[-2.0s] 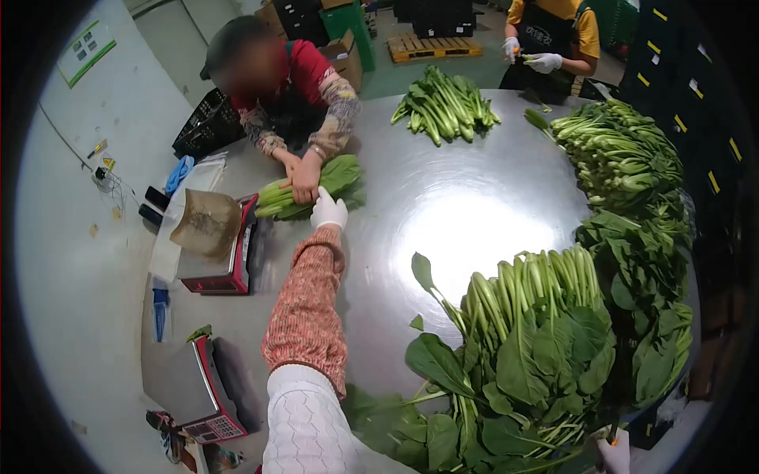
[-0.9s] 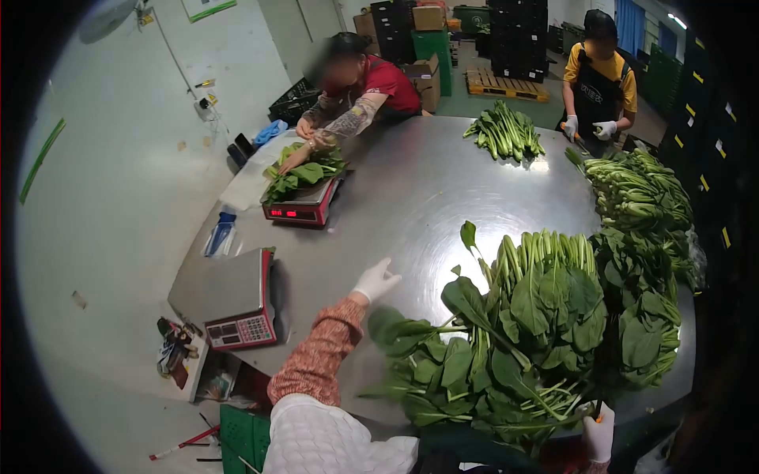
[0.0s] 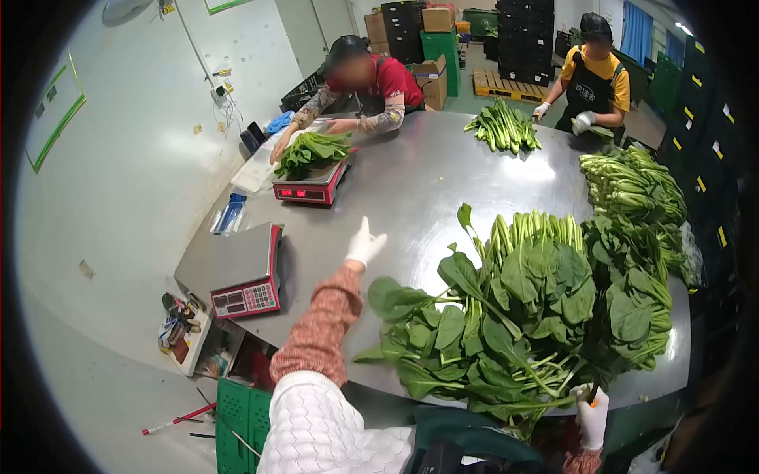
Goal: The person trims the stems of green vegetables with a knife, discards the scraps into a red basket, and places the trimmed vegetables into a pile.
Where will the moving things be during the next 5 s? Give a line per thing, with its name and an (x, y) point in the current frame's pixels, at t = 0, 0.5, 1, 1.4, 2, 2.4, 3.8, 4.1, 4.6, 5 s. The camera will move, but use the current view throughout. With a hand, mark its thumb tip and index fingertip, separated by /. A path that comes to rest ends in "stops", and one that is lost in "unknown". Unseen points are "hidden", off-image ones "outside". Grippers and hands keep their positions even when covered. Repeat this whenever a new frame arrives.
orange-handled knife: (592, 397) (587, 380) (620, 342) (522, 368) (524, 388) (566, 435) hidden hidden hidden hidden
heap of loose leaf scraps: (468, 355) (468, 355) (468, 355) (463, 355) (466, 370) (514, 400) (550, 436) stops
left hand: (383, 237)/(362, 217) (362, 170)/(346, 159) (424, 256)/(424, 236) (421, 356)/(441, 305) (459, 379)/(465, 360) (543, 419)/(556, 409) (522, 440)/(519, 439) (540, 439)/(537, 439) (527, 423)/(527, 421) (523, 425)/(522, 423)
right hand: (579, 394)/(577, 396) (574, 378)/(574, 368) (598, 344)/(595, 347) (517, 370)/(526, 362) (512, 383)/(519, 377) (562, 431)/(571, 426) unknown

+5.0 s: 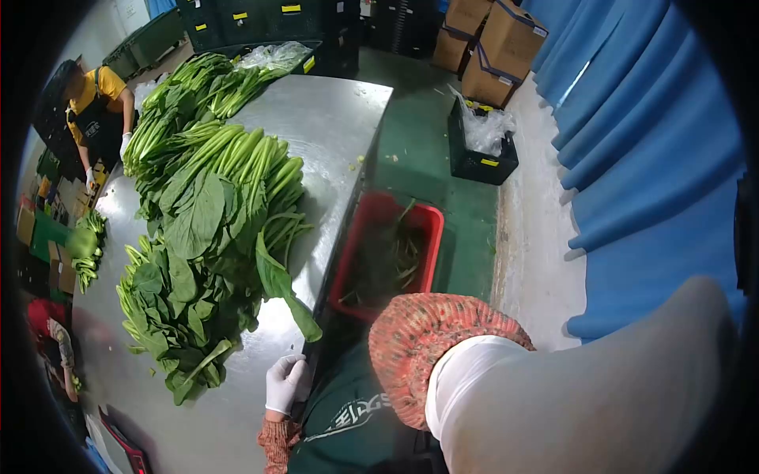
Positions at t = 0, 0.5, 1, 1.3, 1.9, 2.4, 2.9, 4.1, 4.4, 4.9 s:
orange-handled knife: hidden hidden (419, 387) (292, 272) (260, 326) (188, 286) (157, 295) (167, 327) (161, 247) (171, 238)
large stack of long-stemmed greens: (180, 310) (180, 310) (180, 310) (180, 310) (180, 310) (173, 303) (188, 320) (175, 346) (179, 339) (192, 335)
left hand: (303, 364)/(304, 360) (299, 366)/(301, 362) (305, 365)/(304, 363) (298, 372)/(296, 369) (256, 342)/(254, 337) (143, 358)/(134, 354) (124, 341)/(148, 338) (121, 350)/(132, 341) stops
right hand: (686, 351)/(632, 379) (671, 300)/(617, 338) (602, 227)/(564, 309) (415, 156)/(447, 256) (235, 305)/(256, 329) (168, 294)/(175, 282) (146, 305)/(165, 290) (157, 329)/(166, 332) (148, 246)/(156, 251) (167, 243)/(176, 237)

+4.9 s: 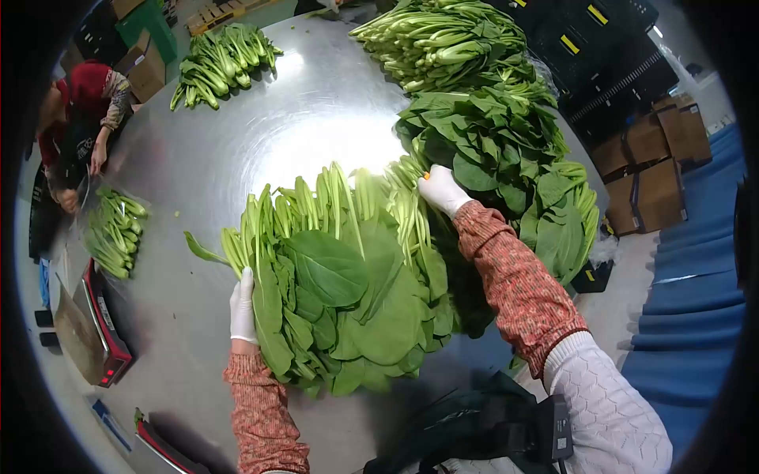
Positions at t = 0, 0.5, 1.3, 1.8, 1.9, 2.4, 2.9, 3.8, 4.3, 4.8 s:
orange-handled knife: (426, 177) (415, 215) (434, 295) (450, 381) (466, 384) (535, 323) (545, 387) (498, 347) (536, 363) (532, 355)
large stack of long-stemmed greens: (338, 282) (342, 287) (324, 311) (374, 300) (372, 299) (395, 313) stops
bunch of choy sum stalks: hidden hidden hidden hidden hidden hidden (530, 398) (489, 409) (509, 372) (527, 393)
left hand: (245, 267)/(262, 267) (239, 270)/(258, 267) (248, 230)/(265, 245) (433, 221)/(409, 207) (426, 189)/(407, 185) (455, 402)/(460, 394) (535, 407)/(541, 401) (493, 398)/(491, 393) (519, 372)/(510, 354) (528, 398)/(527, 386)
right hand: (419, 179)/(428, 180) (393, 199)/(399, 215) (423, 285)/(418, 298) (437, 375)/(430, 375) (454, 378)/(445, 382) (521, 325)/(514, 331) (537, 388)/(539, 381) (492, 355)/(486, 343) (525, 370)/(524, 366) (530, 357)/(528, 347)

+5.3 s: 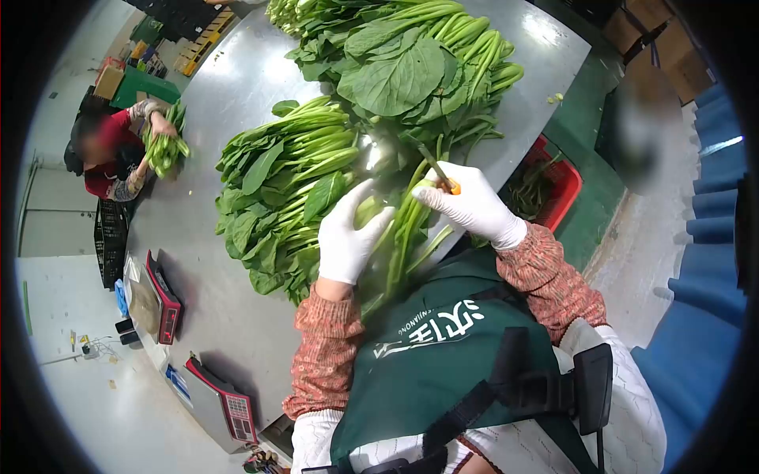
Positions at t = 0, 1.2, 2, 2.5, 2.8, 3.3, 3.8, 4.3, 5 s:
orange-handled knife: (448, 184) (352, 202) (417, 219) (437, 198) (413, 214) (403, 214) (402, 203) (392, 215) (390, 171)
bunch of choy sum stalks: (377, 231) (204, 321) (357, 226) (265, 267) (265, 274) (238, 321) (221, 318) (216, 324) (340, 232)
left hand: (387, 212)/(372, 186) (237, 296)/(227, 291) (356, 238)/(351, 214) (185, 283)/(191, 259) (192, 296)/(198, 270) (188, 322)/(187, 319) (206, 311)/(206, 313) (217, 310)/(209, 308) (363, 231)/(345, 217)
right hand: (415, 195)/(427, 196) (318, 218)/(329, 218) (411, 221)/(402, 202) (418, 200)/(417, 199) (403, 220)/(395, 205) (402, 218)/(398, 208) (391, 212)/(389, 200) (387, 225)/(386, 214) (369, 175)/(367, 163)

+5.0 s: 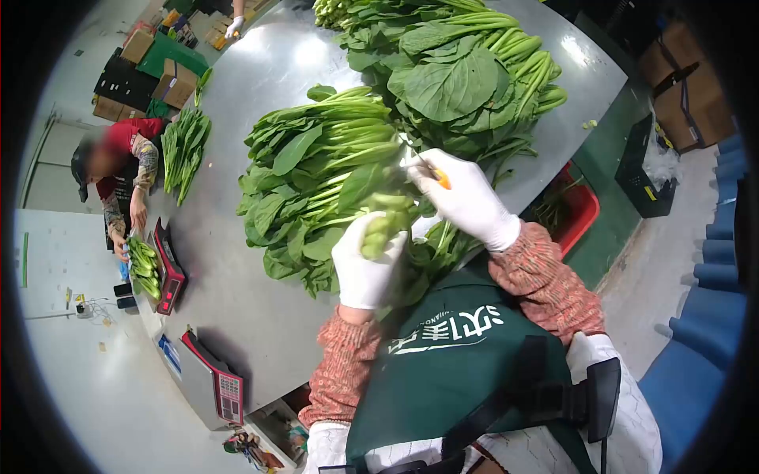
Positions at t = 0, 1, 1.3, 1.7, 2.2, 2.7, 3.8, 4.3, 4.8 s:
orange-handled knife: (438, 177) (472, 200) (476, 195) (491, 204) (477, 203) (462, 226) (384, 200) (389, 233) (418, 244)
bunch of choy sum stalks: (382, 231) (334, 262) (297, 265) (296, 261) (267, 268) (201, 208) (204, 199) stops
small handful of choy sum stalks: hidden hidden hidden hidden hidden hidden (351, 229) (344, 263) (360, 248)
left hand: (399, 232)/(384, 215) (291, 269)/(274, 240) (211, 296)/(206, 259) (214, 288)/(218, 277) (203, 300)/(210, 289) (165, 241)/(179, 235) (343, 228)/(340, 209) (339, 252)/(337, 243) (356, 262)/(349, 232)
right hand: (417, 177)/(415, 164) (465, 205)/(460, 190) (462, 197)/(460, 188) (464, 205)/(459, 214) (456, 199)/(453, 215) (447, 231)/(448, 240) (368, 201)/(371, 193) (378, 242)/(381, 226) (388, 248)/(388, 238)

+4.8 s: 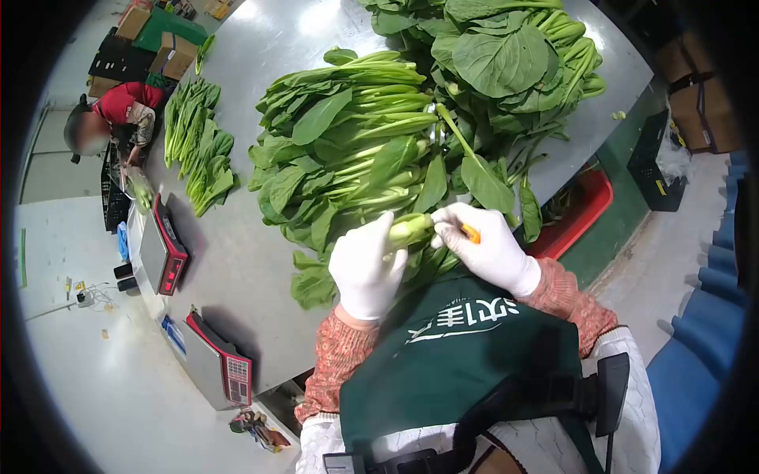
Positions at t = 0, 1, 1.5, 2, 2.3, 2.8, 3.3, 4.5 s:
orange-handled knife: (467, 232) (421, 248) (439, 217) (405, 210) (454, 202) (467, 243) (484, 255) (453, 228)
small handful of choy sum stalks: (401, 233) (240, 306) (287, 286) (302, 282) (277, 309) (394, 271) (413, 274) (307, 313)
left hand: (393, 248)/(390, 215) (256, 285)/(243, 284) (300, 269)/(293, 262) (313, 262)/(309, 255) (285, 284)/(280, 280) (406, 264)/(396, 249) (432, 275)/(424, 261) (317, 285)/(310, 274)
right hand: (434, 235)/(433, 223) (421, 256)/(402, 225) (439, 220)/(422, 191) (405, 216)/(393, 193) (422, 207)/(424, 205) (436, 244)/(439, 232) (452, 270)/(441, 239) (426, 249)/(432, 233)

